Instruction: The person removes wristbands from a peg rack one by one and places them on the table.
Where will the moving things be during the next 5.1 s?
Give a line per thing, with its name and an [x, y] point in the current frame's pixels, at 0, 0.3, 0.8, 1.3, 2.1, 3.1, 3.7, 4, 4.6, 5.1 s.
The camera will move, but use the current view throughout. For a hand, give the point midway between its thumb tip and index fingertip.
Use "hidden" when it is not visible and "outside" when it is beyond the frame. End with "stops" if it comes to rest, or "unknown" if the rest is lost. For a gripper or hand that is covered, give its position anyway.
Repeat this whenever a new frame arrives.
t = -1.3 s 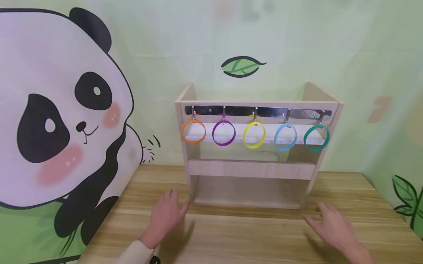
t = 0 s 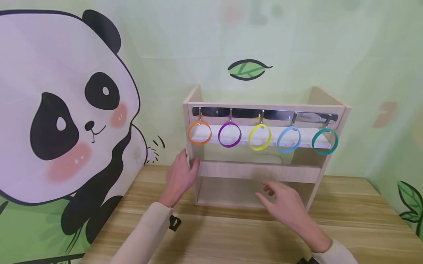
orange wristband: [200, 133] [200, 133] [200, 133] [200, 133] [200, 133] [200, 134] [201, 136] [202, 136] [206, 146] [224, 170]
right hand: [253, 185] [242, 176] [228, 160] [216, 143] [203, 126] [203, 124] [203, 123] [203, 123] [209, 131] [223, 155]

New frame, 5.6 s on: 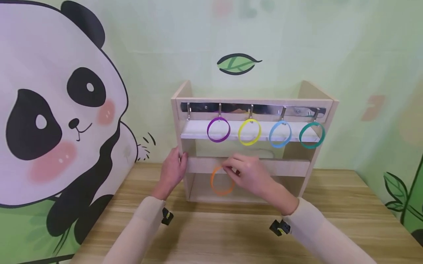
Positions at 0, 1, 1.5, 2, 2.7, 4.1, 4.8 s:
orange wristband: [223, 181] [230, 208] [229, 221] [221, 225] [213, 220] stops
right hand: [220, 165] [227, 193] [225, 203] [220, 206] [215, 205] [223, 190] [226, 168]

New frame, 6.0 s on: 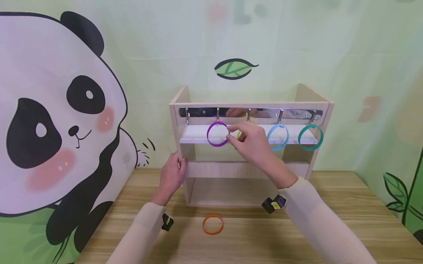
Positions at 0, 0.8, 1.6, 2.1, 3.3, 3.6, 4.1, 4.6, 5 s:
purple wristband: [218, 134] [218, 134] [217, 135] [220, 137] [223, 148] [226, 156] [231, 171] [236, 187] [239, 199]
right hand: [223, 134] [219, 127] [217, 126] [219, 126] [222, 135] [225, 143] [229, 158] [234, 173] [235, 185]

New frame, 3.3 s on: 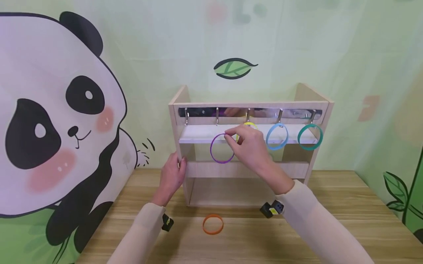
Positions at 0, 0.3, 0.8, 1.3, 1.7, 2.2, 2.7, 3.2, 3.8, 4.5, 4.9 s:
purple wristband: [223, 148] [226, 156] [231, 171] [236, 187] [239, 199] [239, 208] [238, 218] [238, 221] [237, 223] stops
right hand: [222, 135] [224, 143] [229, 158] [233, 173] [235, 185] [235, 193] [234, 202] [233, 205] stops

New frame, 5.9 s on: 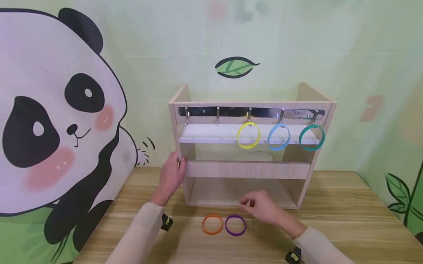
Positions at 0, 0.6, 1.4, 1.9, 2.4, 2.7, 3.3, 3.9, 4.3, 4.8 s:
right hand: [235, 200] [240, 188] [247, 159] [251, 141] [251, 129] [249, 126] stops

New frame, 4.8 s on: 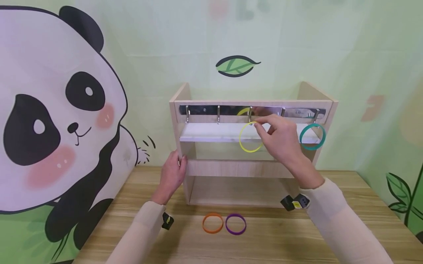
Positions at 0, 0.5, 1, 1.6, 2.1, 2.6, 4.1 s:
yellow wristband: [251, 137] [255, 147] [258, 164] [263, 185] [262, 198] [261, 210] [264, 228]
right hand: [250, 123] [253, 133] [254, 150] [258, 170] [256, 182] [255, 193] [255, 210]

